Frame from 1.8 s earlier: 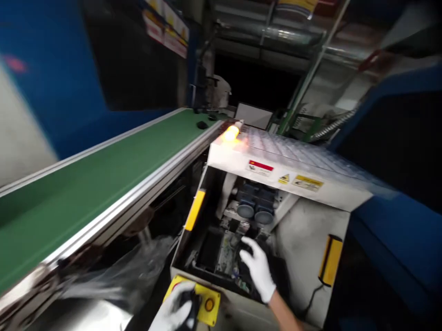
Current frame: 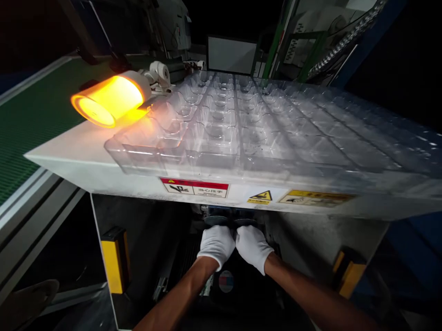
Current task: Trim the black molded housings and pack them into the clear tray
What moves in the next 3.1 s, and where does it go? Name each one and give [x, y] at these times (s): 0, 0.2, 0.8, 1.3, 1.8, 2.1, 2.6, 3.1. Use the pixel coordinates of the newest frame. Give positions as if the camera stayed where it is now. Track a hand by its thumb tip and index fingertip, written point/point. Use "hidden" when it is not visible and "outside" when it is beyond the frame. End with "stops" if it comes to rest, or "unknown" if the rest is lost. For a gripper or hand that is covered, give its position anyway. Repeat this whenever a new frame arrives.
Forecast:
left hand: [239, 231]/[229, 237] [241, 226]/[233, 233] outside unknown
right hand: [234, 233]/[238, 238] [238, 230]/[241, 235] outside unknown

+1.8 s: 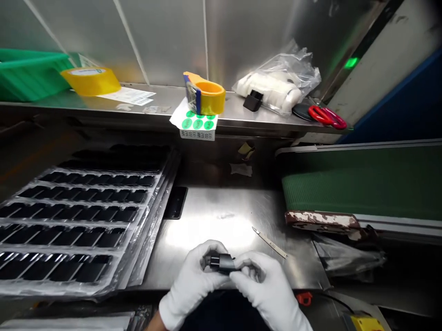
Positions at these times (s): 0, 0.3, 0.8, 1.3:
black molded housing: [222, 264] [226, 275] [228, 273] [226, 271]
left hand: [235, 276]/[225, 262] [227, 279]/[228, 267] [231, 299]/[224, 248] [241, 288]/[231, 263]
right hand: [234, 278]/[232, 273] [230, 300]/[234, 298] [236, 300]/[235, 303] [233, 298]/[233, 289]

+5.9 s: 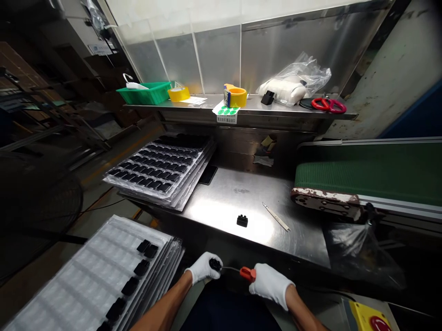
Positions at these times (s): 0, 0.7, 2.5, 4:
black molded housing: [215, 265] [219, 253] [198, 210] [190, 170]
red air blow gun: [247, 273] [260, 281] [274, 243] hidden
left hand: [221, 272]/[219, 267] [219, 246]/[224, 251] [196, 207]/[203, 209] [193, 174]/[192, 160]
right hand: [256, 289]/[256, 288] [266, 300]/[266, 302] [234, 232]/[237, 228] [190, 179]/[192, 177]

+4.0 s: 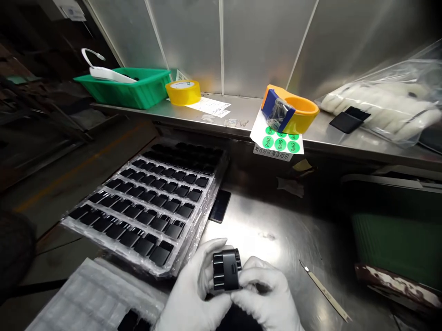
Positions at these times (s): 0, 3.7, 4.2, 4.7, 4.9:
black molded housing: [278, 290] [278, 290] [278, 290] [259, 251] [274, 276]

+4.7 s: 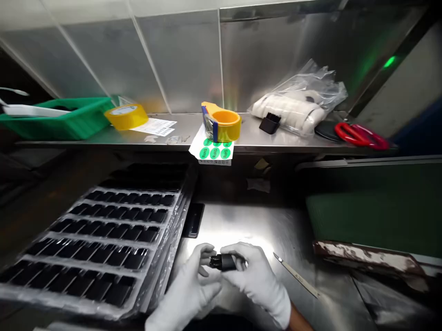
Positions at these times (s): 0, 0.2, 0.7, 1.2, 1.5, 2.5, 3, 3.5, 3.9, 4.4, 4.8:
black molded housing: [223, 262] [235, 285] [248, 277] [233, 277] [229, 281] [247, 282] [266, 301] outside outside outside outside
left hand: [223, 283]/[218, 252] [249, 299]/[238, 272] [265, 299]/[253, 271] [251, 307]/[227, 242] [241, 309]/[222, 244] [269, 317]/[250, 254] [259, 306]/[275, 292] outside outside outside outside
right hand: [223, 275]/[217, 257] [233, 303]/[227, 276] [264, 254]/[249, 254] [249, 307]/[254, 267] [247, 311]/[251, 268] [248, 325]/[256, 307] [321, 319]/[319, 320] outside outside outside outside

